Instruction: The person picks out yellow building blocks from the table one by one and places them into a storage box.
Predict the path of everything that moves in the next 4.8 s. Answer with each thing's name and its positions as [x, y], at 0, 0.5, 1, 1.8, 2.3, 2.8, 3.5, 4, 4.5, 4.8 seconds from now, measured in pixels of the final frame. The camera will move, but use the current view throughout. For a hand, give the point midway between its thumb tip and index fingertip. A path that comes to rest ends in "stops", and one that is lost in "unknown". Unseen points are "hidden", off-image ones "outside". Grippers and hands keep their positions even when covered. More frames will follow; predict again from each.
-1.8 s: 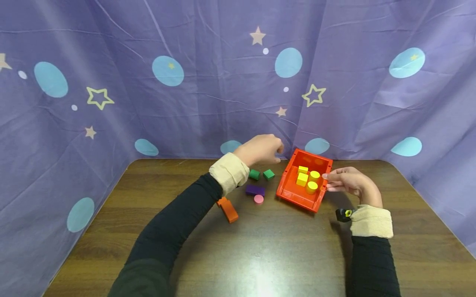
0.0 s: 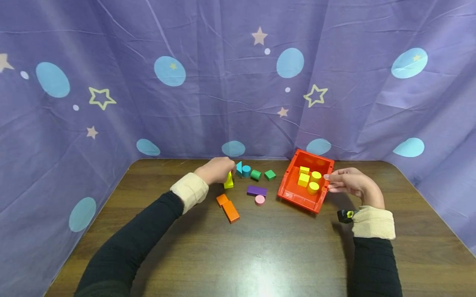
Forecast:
yellow rectangular block: [228, 181] [229, 182] [231, 183] [234, 184] [234, 183] [234, 182] [239, 180] [245, 174] [258, 168] [266, 164]
left hand: [222, 174] [221, 176] [222, 181] [223, 180] [224, 183] [225, 183] [232, 181] [238, 175] [252, 170] [261, 167]

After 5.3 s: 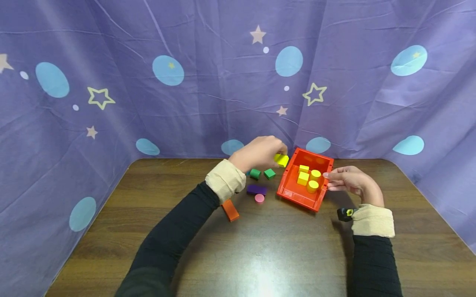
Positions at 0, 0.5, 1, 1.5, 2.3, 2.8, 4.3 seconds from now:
yellow rectangular block: [281, 160] [297, 161] [304, 165] [312, 173] [315, 182] [311, 185] [307, 189]
left hand: [273, 164] [289, 165] [297, 167] [302, 175] [306, 182] [302, 185] [301, 182]

